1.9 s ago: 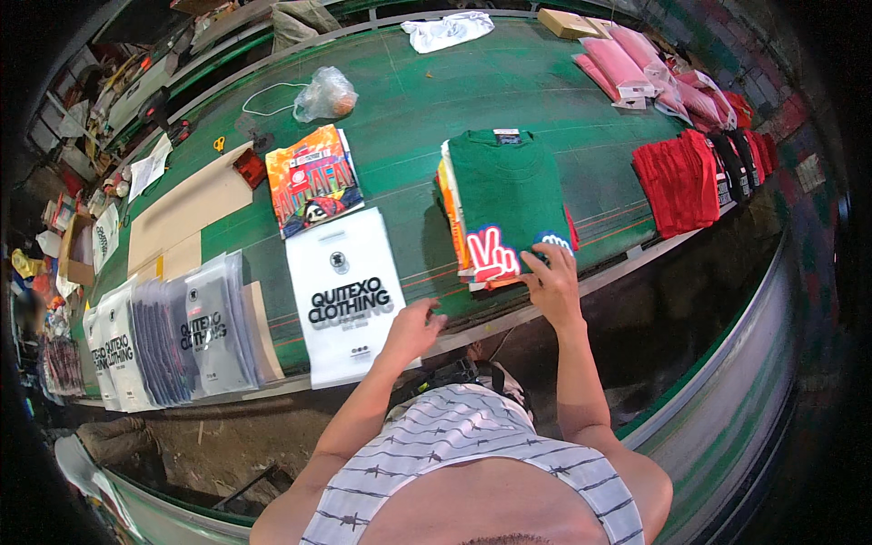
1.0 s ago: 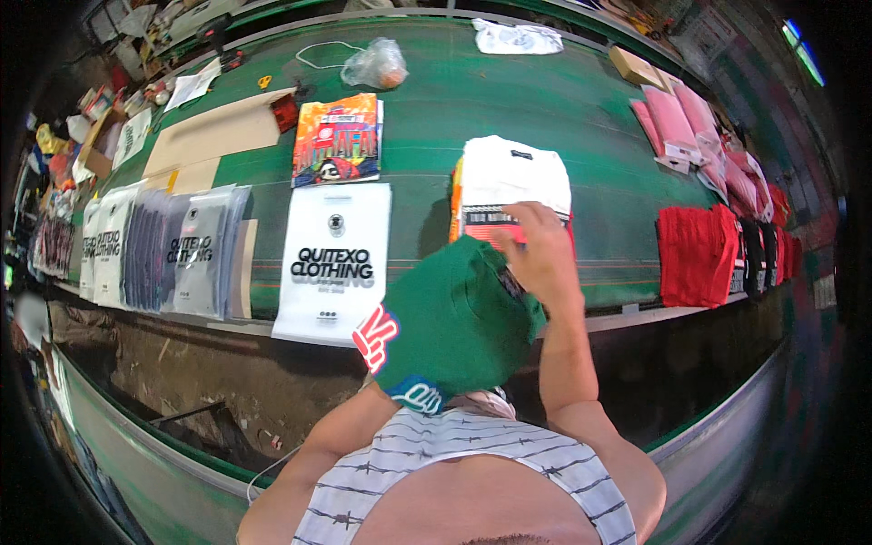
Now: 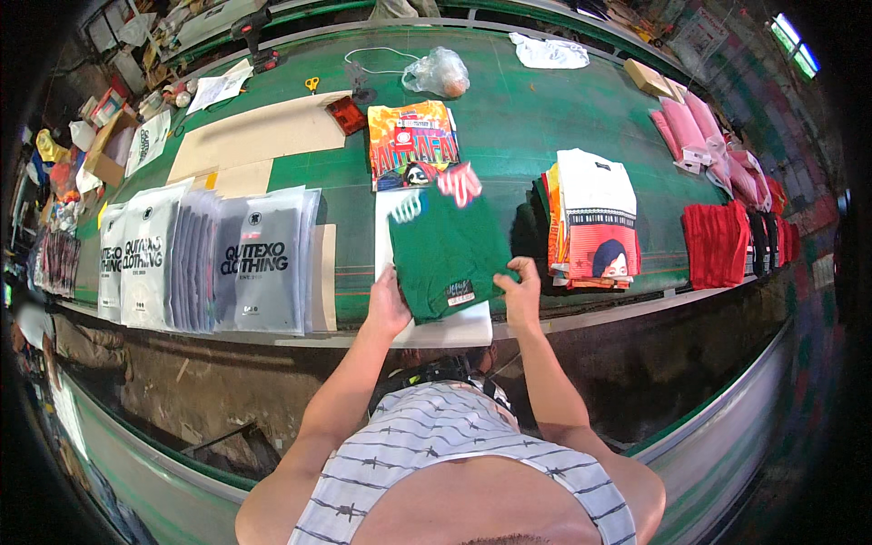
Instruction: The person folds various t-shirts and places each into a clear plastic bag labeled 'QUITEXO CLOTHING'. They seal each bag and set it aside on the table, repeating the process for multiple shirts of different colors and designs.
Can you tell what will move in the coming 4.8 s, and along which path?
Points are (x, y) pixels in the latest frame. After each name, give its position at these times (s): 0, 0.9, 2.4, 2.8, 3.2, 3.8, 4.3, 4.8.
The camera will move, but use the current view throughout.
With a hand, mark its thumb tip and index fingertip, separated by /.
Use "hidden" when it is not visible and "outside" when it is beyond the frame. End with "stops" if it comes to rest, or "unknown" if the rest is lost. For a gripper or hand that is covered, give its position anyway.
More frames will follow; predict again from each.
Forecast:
green t-shirt with hand-sign print: (447, 245) (439, 253) (511, 237) (516, 235) (518, 232) (493, 223) (476, 220) (475, 228)
frosted QUITEXO CLOTHING plastic bag: (443, 327) (443, 327) (432, 264) (436, 269) (419, 268) (413, 260) (411, 242) (410, 249)
left hand: (392, 264)/(416, 263) (438, 294)/(432, 275) (431, 279)/(426, 265) (419, 274)/(430, 269) (395, 249)/(406, 247) (450, 312)/(446, 292) (438, 282)/(434, 275) (448, 309)/(438, 298)
right hand: (496, 277)/(509, 266) (483, 282)/(473, 267) (523, 271)/(526, 261) (530, 269)/(532, 262) (529, 262)/(530, 255) (507, 264)/(509, 251) (496, 260)/(497, 248) (499, 266)/(499, 253)

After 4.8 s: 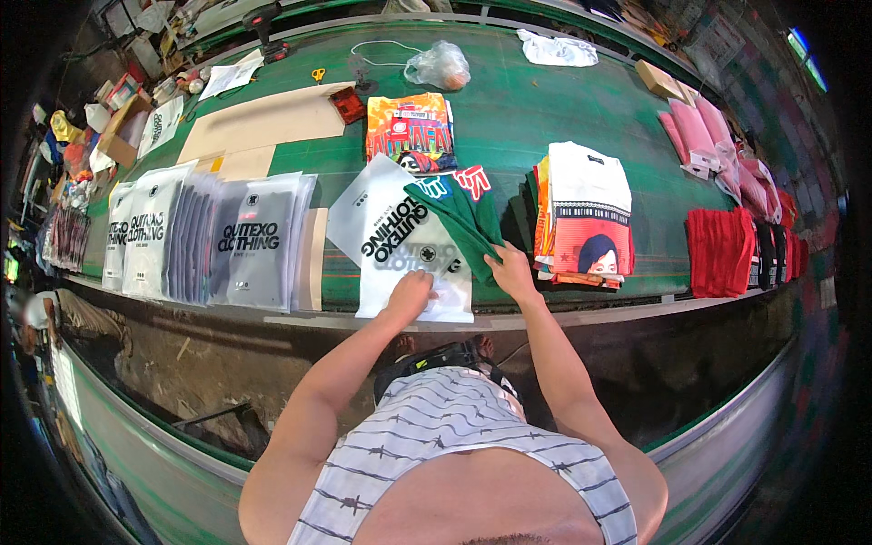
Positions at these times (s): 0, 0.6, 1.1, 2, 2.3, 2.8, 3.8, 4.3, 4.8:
green t-shirt with hand-sign print: (466, 218) (489, 260) (488, 303) (475, 311) (474, 308) (479, 284) (445, 223) (434, 237) (434, 236)
frosted QUITEXO CLOTHING plastic bag: (399, 234) (396, 227) (397, 226) (394, 225) (394, 223) (397, 231) (449, 223) (434, 238) (438, 239)
left hand: (436, 297)/(427, 286) (425, 274)/(442, 263) (420, 274)/(420, 268) (411, 284)/(417, 272) (409, 285)/(411, 276) (415, 308)/(421, 269) (482, 305)/(503, 249) (457, 288)/(450, 264) (420, 253)/(421, 238)
right hand: (487, 257)/(489, 244) (551, 300)/(546, 280) (559, 327)/(548, 309) (545, 326)/(530, 310) (542, 319)/(528, 303) (536, 298)/(528, 284) (462, 261)/(462, 236) (455, 286)/(450, 260) (457, 307)/(448, 293)

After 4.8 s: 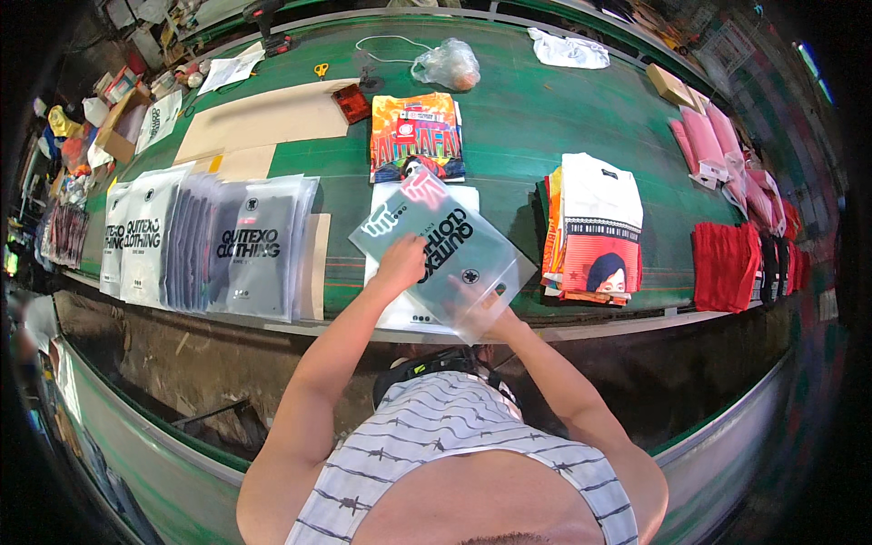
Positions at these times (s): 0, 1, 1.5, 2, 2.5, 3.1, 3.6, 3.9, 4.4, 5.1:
green t-shirt with hand-sign print: (439, 245) (439, 254) (446, 232) (437, 289) stops
frosted QUITEXO CLOTHING plastic bag: (443, 249) (445, 251) (450, 216) (436, 276) stops
left hand: (423, 262)/(425, 247) (457, 234)/(464, 218) (418, 171)/(411, 151) (395, 223)/(391, 226) (395, 221)/(390, 226) (396, 221)/(392, 222) (397, 224)/(395, 225) (392, 225)/(392, 227) (392, 221)/(392, 224) (384, 222)/(382, 223)
right hand: (460, 318)/(451, 304) (512, 301)/(511, 290) (503, 260)/(504, 229) (481, 265)/(490, 257) (482, 219)/(486, 222) (447, 210)/(451, 179) (407, 227)/(397, 211) (407, 227)/(402, 214) (446, 223)/(439, 214) (495, 219)/(489, 212)

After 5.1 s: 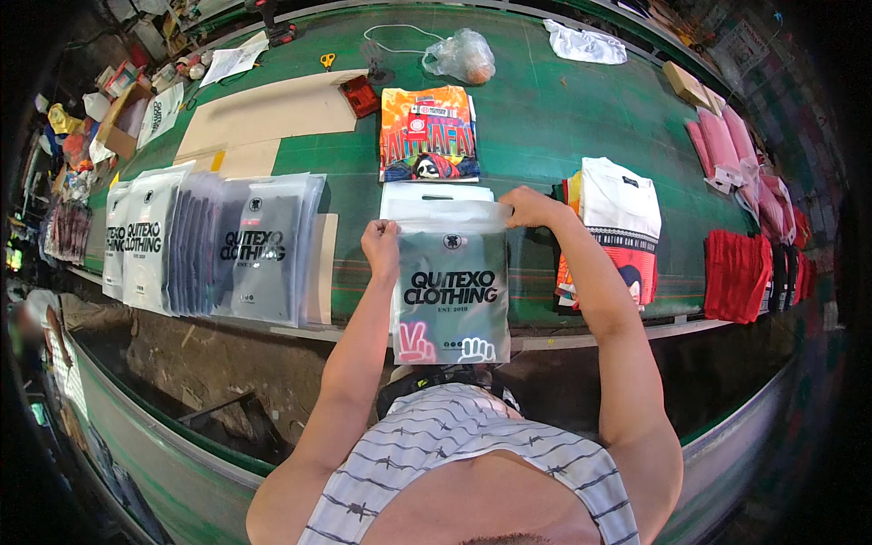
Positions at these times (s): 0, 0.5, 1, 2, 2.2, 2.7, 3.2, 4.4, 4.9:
green t-shirt with hand-sign print: (451, 293) (451, 295) (451, 298) (440, 283) (390, 276) (252, 252) (259, 251) stops
frosted QUITEXO CLOTHING plastic bag: (451, 282) (451, 283) (452, 285) (438, 270) (388, 263) (252, 241) (260, 243) stops
frosted QUITEXO CLOTHING plastic bag: (429, 193) (429, 193) (429, 193) (429, 193) (429, 193) (429, 193) (429, 193) (429, 193) (439, 263)
left hand: (394, 223)/(392, 223) (404, 289)/(390, 274) (415, 323)/(414, 301) (402, 314)/(396, 283) (357, 305)/(350, 274) (230, 275)/(224, 249) (250, 281)/(241, 256) (392, 311)/(390, 293) (388, 319)/(390, 295)
right hand: (510, 222)/(504, 214) (505, 289)/(526, 261) (498, 318)/(502, 299) (489, 303)/(491, 287) (444, 297)/(444, 281) (300, 285)/(307, 260) (295, 291)/(305, 263) (482, 289)/(500, 290) (487, 281)/(496, 284)

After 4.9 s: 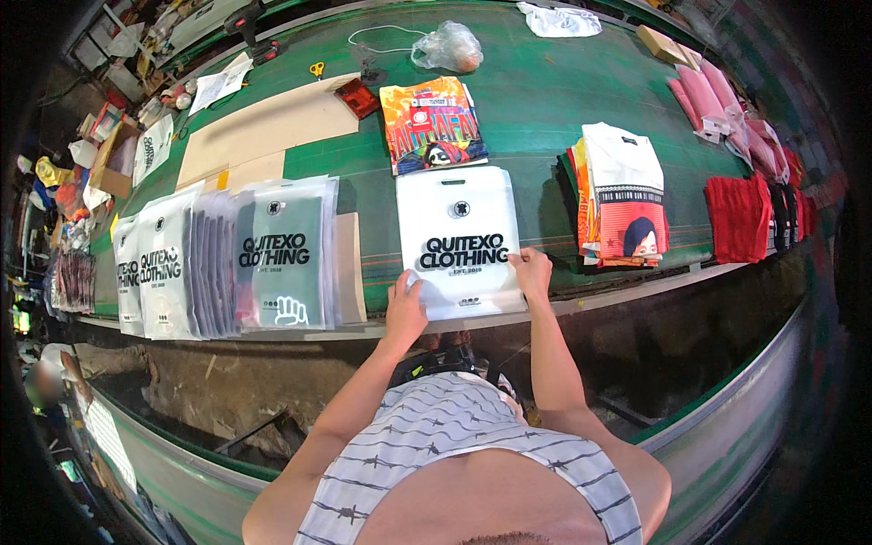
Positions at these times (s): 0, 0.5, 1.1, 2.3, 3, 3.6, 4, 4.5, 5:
frosted QUITEXO CLOTHING plastic bag: (462, 245) (479, 241) (465, 245) (492, 219) (499, 213) stops
white t-shirt with red portrait print: (625, 193) (625, 193) (625, 193) (625, 193) (625, 195) (645, 179) (586, 311) (512, 292) (485, 226)
left hand: (421, 308)/(420, 283) (425, 302)/(418, 278) (446, 286)/(451, 280) (431, 259)/(417, 238) (569, 273)/(566, 266) (624, 232)/(629, 219) (569, 293)/(583, 281) (452, 273)/(484, 261) (447, 275)/(434, 252)
right hand: (510, 255)/(519, 257) (537, 235)/(541, 244) (490, 281)/(489, 278) (462, 282)/(453, 284) (625, 259)/(628, 248) (658, 222)/(659, 221) (590, 268)/(583, 237) (558, 241)/(555, 236) (523, 261)/(530, 238)

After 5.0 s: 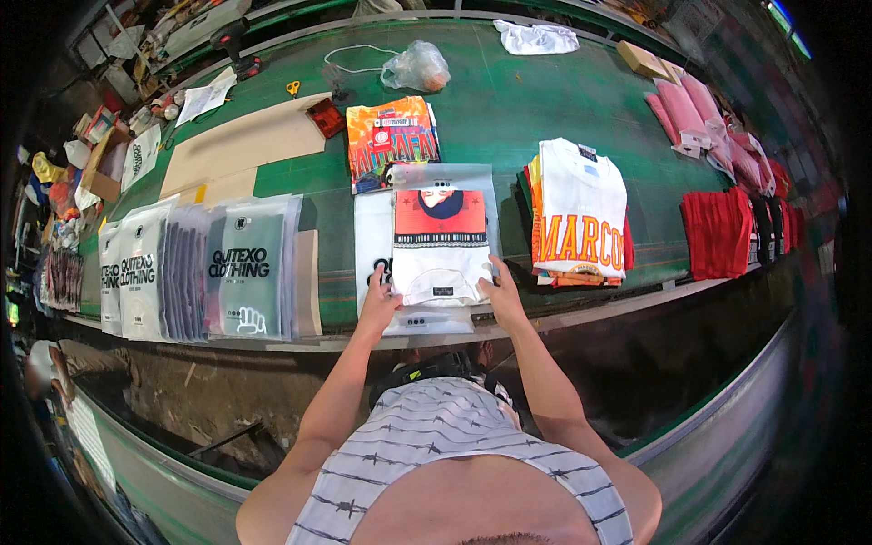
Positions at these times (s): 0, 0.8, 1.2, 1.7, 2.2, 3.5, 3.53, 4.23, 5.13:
frosted QUITEXO CLOTHING plastic bag: (443, 180) (443, 180) (439, 249) (440, 247) (452, 230) (463, 241) (463, 244) (448, 268) (472, 256)
white t-shirt with red portrait print: (441, 245) (448, 226) (461, 222) (484, 237) (480, 334) (458, 234) (459, 237) (442, 259) (462, 250)
left hand: (400, 293)/(390, 270) (428, 297)/(427, 290) (423, 305)/(421, 298) (424, 305)/(427, 298) (428, 289)/(436, 271) (471, 334)/(492, 305) (470, 339)/(492, 310) (458, 289)/(464, 280) (461, 218)/(472, 216)
right hand: (478, 280)/(487, 257) (474, 274)/(472, 260) (490, 270)/(489, 257) (521, 287)/(516, 270) (547, 360)/(535, 346) (476, 288)/(478, 279) (474, 284)/(475, 276) (465, 312)/(473, 287) (527, 310)/(532, 301)

